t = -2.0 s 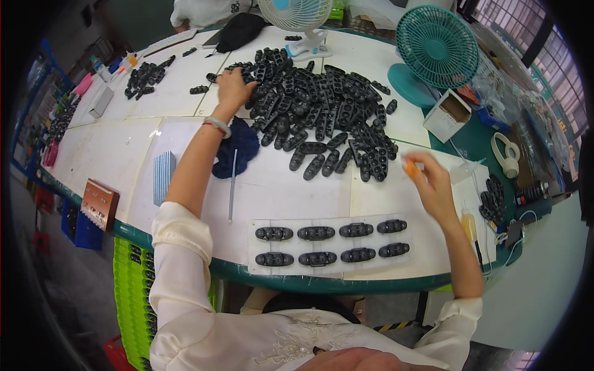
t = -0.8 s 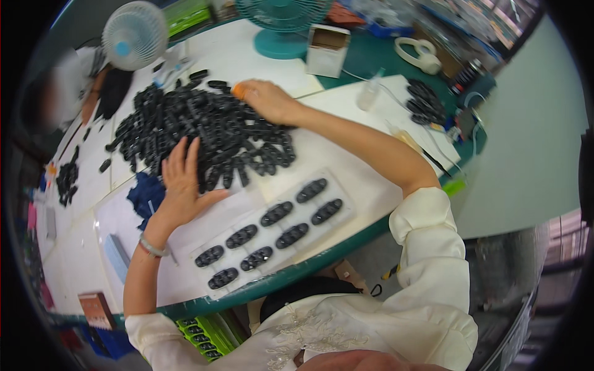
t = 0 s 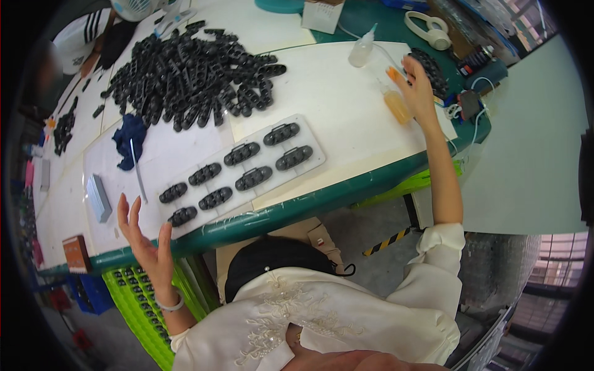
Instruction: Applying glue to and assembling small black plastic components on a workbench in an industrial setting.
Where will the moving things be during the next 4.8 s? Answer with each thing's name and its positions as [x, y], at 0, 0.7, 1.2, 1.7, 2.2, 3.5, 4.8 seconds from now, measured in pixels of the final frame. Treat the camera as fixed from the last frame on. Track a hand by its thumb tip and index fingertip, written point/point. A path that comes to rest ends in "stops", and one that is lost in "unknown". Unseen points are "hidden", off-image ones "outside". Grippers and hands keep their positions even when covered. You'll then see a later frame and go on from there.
clear glue bottle with green needle tip: [362, 50] [356, 99] [316, 103] [284, 109] [282, 113] [210, 174] [232, 172]
left hand: [169, 223]/[139, 198] [186, 237]/[130, 212] [194, 231]/[150, 202] [197, 228]/[169, 196] [199, 230]/[184, 207] [163, 221]/[155, 216] [160, 221]/[149, 214]
right hand: [393, 78]/[405, 60] [356, 102]/[348, 70] [336, 101]/[310, 96] [299, 100]/[283, 94] [296, 104]/[280, 98] [203, 189]/[201, 157] [218, 179]/[230, 150]

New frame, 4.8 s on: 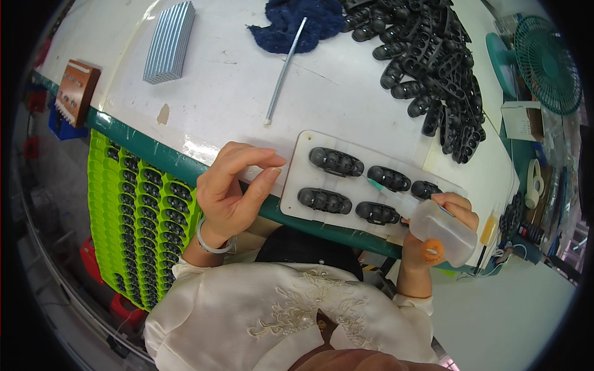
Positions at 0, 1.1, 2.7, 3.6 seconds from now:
clear glue bottle with green needle tip: [440, 230] [451, 239] [470, 245] [473, 245]
left hand: [273, 170]/[269, 153] [264, 166]/[264, 150] [252, 158]/[253, 144] [246, 154]/[248, 140]
right hand: [429, 227]/[451, 205] [438, 225]/[455, 218] [473, 243]/[475, 227] [478, 245]/[477, 228]

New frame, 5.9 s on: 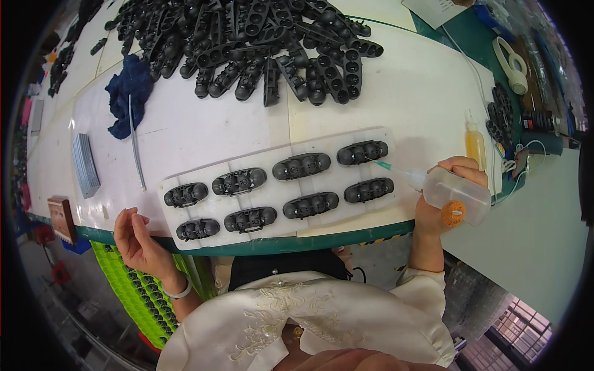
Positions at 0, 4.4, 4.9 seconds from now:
clear glue bottle with green needle tip: [453, 194] [291, 255] [330, 255]
right hand: [450, 186]/[455, 165] [261, 233]/[278, 219] [313, 281]/[338, 203]

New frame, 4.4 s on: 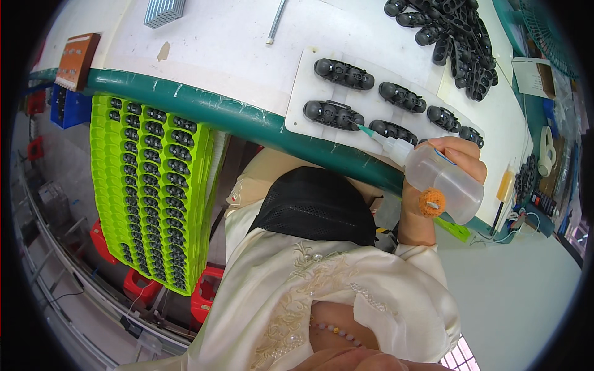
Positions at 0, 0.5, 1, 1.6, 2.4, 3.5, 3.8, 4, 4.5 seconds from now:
clear glue bottle with green needle tip: [441, 181] [470, 191] [455, 196] [461, 197] [486, 206] [481, 198] [489, 205] [489, 205] [481, 208]
right hand: [415, 152]/[447, 147] [467, 204]/[476, 159] [438, 172]/[462, 172] [446, 176]/[466, 172] [481, 201]/[493, 185] [485, 221]/[486, 175] [497, 225]/[499, 184] [495, 232]/[494, 183] [477, 189]/[485, 189]

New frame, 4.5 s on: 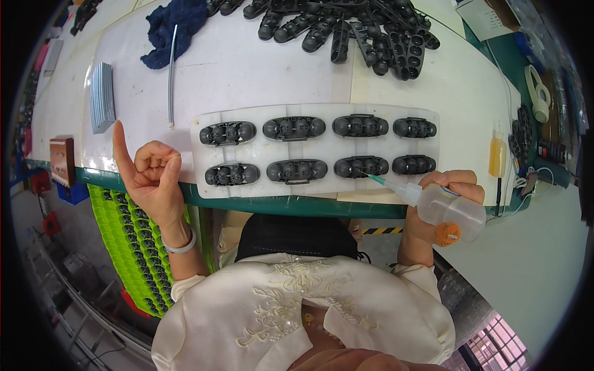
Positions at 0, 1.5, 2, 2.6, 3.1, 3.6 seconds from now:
clear glue bottle with green needle tip: [448, 211] [478, 209] [474, 210] [481, 212] [490, 208] [510, 121]
left hand: [174, 156]/[122, 126] [131, 163]/[129, 139] [123, 167]/[133, 147] [122, 169]/[132, 147] [141, 171]/[130, 150] [402, 185]/[429, 153]
right hand: [436, 190]/[451, 184] [481, 206]/[477, 183] [475, 201]/[476, 185] [485, 209]/[484, 190] [496, 214]/[494, 187] [511, 122]/[521, 116]

